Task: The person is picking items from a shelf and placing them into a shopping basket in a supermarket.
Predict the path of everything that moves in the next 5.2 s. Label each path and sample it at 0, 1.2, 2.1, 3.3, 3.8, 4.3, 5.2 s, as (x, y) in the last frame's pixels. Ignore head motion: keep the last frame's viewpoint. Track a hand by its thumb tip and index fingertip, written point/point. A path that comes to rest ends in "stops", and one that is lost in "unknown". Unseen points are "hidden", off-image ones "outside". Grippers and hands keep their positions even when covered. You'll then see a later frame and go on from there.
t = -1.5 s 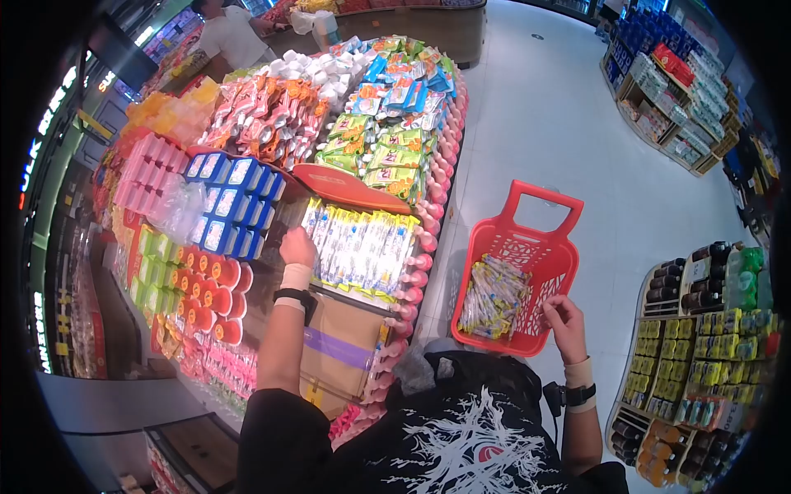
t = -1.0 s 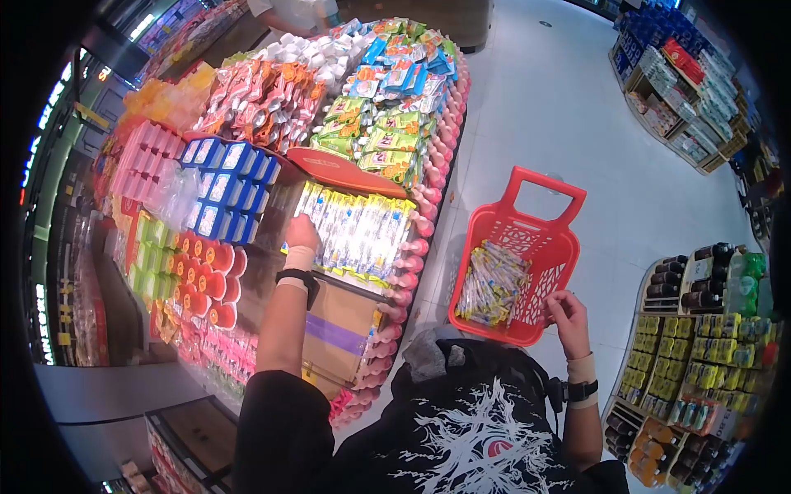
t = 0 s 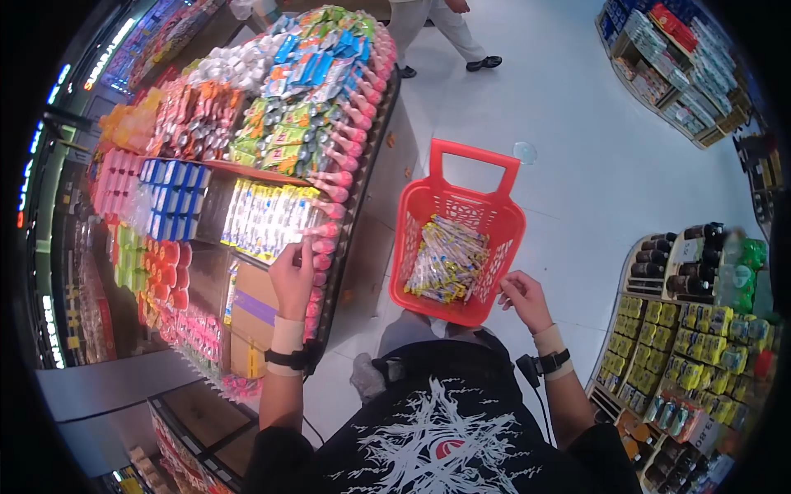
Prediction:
white and blue snack stick with yellow ends: hidden hidden hidden (450, 236) (446, 251) (443, 269) (470, 285)
left hand: (308, 245)/(307, 249) (416, 281)/(414, 288) (437, 238)/(436, 241) (439, 227)/(439, 227) (435, 242)/(437, 242) (433, 255)/(437, 258) (454, 296)/(457, 299)
right hand: (504, 282)/(501, 283) (472, 291)/(472, 294) (462, 250)/(471, 249) (456, 244)/(462, 241) (451, 257)/(452, 263) (450, 275)/(450, 279) (487, 269)/(481, 274)

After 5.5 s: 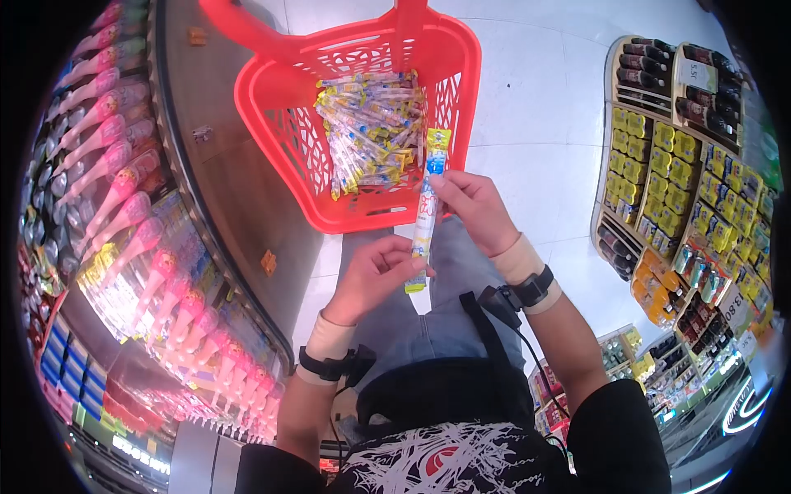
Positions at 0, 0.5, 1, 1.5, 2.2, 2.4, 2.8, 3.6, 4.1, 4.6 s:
white and blue snack stick with yellow ends: (426, 212) (443, 254) (505, 351) (587, 466) outside outside outside outside outside outside
left hand: (420, 262)/(423, 253) (452, 321)/(454, 292) (506, 418)/(499, 349) (547, 484)/(564, 439) outside/(570, 480) outside/(552, 472) outside outside outside outside
right hand: (434, 180)/(425, 194) (459, 290)/(424, 259) (521, 446)/(480, 380) outside outside outside outside outside outside outside

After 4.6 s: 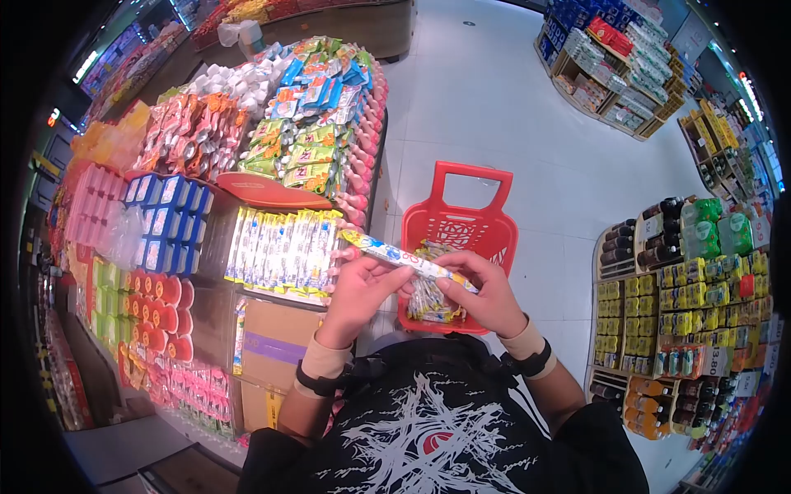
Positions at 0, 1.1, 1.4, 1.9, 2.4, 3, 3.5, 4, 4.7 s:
white and blue snack stick with yellow ends: (408, 261) (306, 237) (261, 239) (239, 238) (239, 239) (240, 241) (240, 241) (240, 241) hidden
left hand: (404, 270)/(411, 261) (301, 252)/(294, 244) (261, 246)/(253, 244) (248, 246)/(243, 245) (248, 250)/(241, 246) (287, 243)/(285, 240) (398, 248)/(394, 245) (434, 282)/(431, 284) (428, 288)/(427, 291)
right hand: (442, 283)/(436, 263) (411, 267)/(408, 253) (429, 258)/(426, 251) (443, 259)/(438, 254) (468, 253)/(463, 247) (523, 247)/(517, 242) (550, 253)/(543, 252) (531, 270)/(526, 271) (490, 277)/(487, 282)

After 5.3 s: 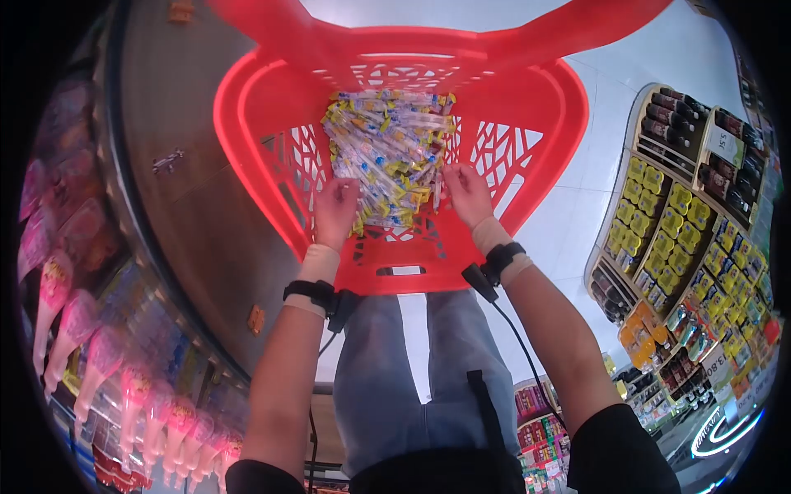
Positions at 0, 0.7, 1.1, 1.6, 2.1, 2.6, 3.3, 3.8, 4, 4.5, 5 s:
white and blue snack stick with yellow ends: hidden (398, 97) (403, 97) (419, 112) (414, 142) (401, 202) (431, 280) (472, 368) (499, 429) outside hidden
left hand: (355, 184)/(355, 183) (385, 108)/(371, 95) (396, 95)/(390, 95) (400, 128)/(396, 127) (398, 170)/(387, 168) (397, 180)/(390, 175) (413, 226)/(419, 230) (470, 307)/(474, 304) (508, 381)/(506, 361) unknown
right hand: (444, 171)/(441, 173) (426, 111)/(431, 105) (417, 107)/(425, 97) (416, 110)/(426, 104) (412, 141)/(412, 140) (396, 211)/(397, 204) (429, 301)/(432, 285) (467, 389)/(463, 368) (486, 436)/(481, 410) outside outside

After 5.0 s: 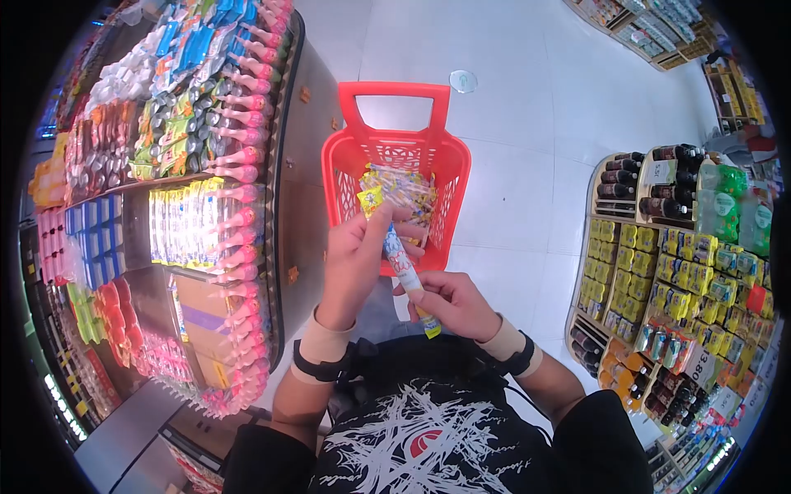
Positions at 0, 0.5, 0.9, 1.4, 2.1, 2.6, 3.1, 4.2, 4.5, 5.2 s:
white and blue snack stick with yellow ends: (402, 263) (339, 292) (276, 303) (213, 318) (194, 301) (186, 305) (182, 281) (155, 227) stops
left hand: (385, 205)/(407, 215) (309, 236)/(347, 241) (225, 253)/(271, 250) (150, 288)/(186, 274) (180, 312)/(194, 307) (171, 320)/(189, 306) (172, 309)/(177, 287) (164, 230)/(161, 233) (165, 229)/(164, 229) (168, 254)/(161, 255)
right hand: (413, 297)/(397, 293) (356, 326)/(345, 325) (294, 340)/(286, 332) (234, 348)/(226, 346) (212, 360)/(214, 338) (211, 364)/(212, 346) (218, 333)/(217, 316) (269, 311)/(269, 305) (287, 305)/(287, 299) (310, 282)/(309, 278)

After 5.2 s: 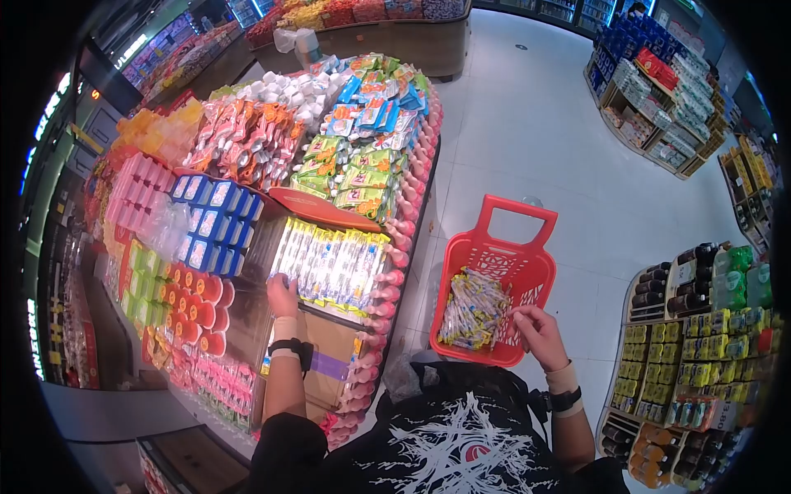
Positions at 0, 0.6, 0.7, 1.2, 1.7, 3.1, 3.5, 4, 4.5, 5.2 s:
left hand: (294, 283)/(286, 281) (290, 282)/(279, 283) (290, 283)/(279, 284) (306, 299)/(300, 300) (370, 296)/(365, 294) (449, 342)/(446, 344) (452, 334)/(450, 337) (457, 310)/(456, 314) (464, 292)/(461, 294) (469, 269)/(466, 271)
right hand: (519, 316)/(511, 316) (521, 305)/(511, 306) (524, 305)/(515, 306) (550, 303)/(542, 305) (574, 304)/(567, 307) (521, 334)/(522, 336) (512, 318)/(512, 318) (504, 305)/(504, 306) (496, 290)/(496, 290) (494, 278)/(492, 280)

